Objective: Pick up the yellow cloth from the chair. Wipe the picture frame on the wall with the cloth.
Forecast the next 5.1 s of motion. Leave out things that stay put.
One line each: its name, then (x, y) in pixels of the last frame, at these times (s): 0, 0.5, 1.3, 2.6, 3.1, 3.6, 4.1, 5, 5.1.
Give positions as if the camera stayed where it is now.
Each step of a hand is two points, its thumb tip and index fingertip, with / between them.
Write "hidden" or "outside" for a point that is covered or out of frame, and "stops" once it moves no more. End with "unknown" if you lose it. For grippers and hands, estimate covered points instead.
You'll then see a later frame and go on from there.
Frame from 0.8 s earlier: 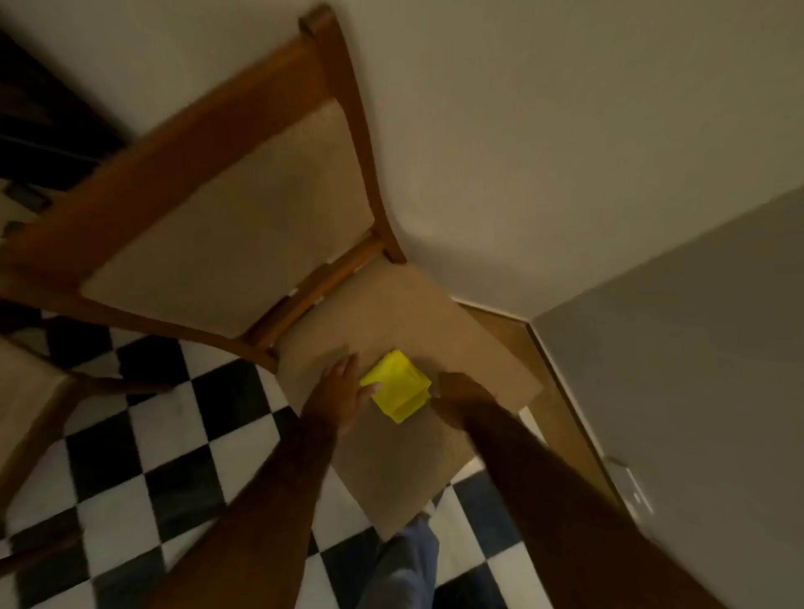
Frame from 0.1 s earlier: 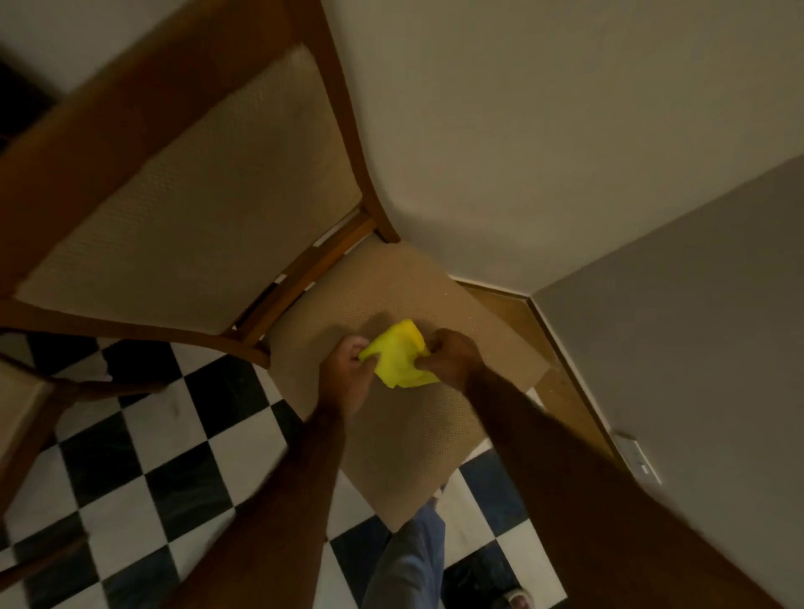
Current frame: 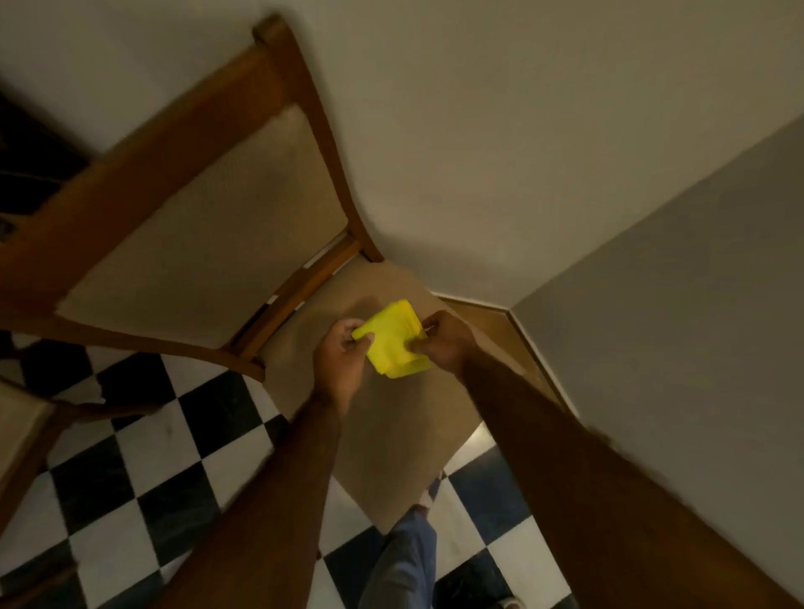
folded yellow cloth: (393, 339) (666, 146) hidden hidden hidden hidden hidden hidden hidden
left hand: (371, 338)/(365, 329) (616, 91)/(607, 84) unknown
right hand: (406, 350)/(421, 336) (693, 196)/(695, 176) unknown

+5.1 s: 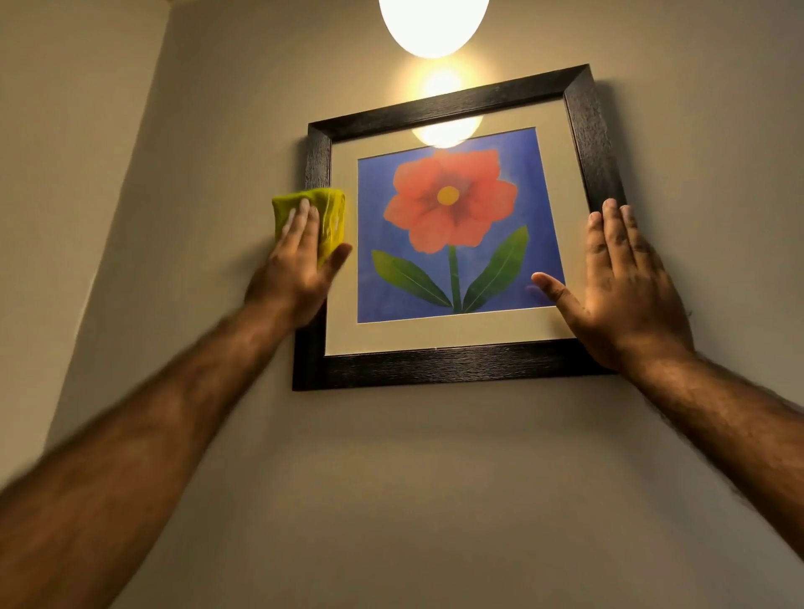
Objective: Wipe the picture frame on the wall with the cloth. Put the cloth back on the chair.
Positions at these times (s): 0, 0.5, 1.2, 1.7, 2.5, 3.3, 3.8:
folded yellow cloth: (310, 224) (305, 277) (307, 288) (272, 304) outside hidden hidden
left hand: (343, 237)/(307, 205) (346, 310)/(308, 263) (296, 275)/(284, 256) (245, 290)/(237, 281) outside unknown
right hand: (543, 274)/(606, 212) (543, 274)/(609, 212) (544, 274)/(608, 212) (410, 297)/(443, 221) outside unknown

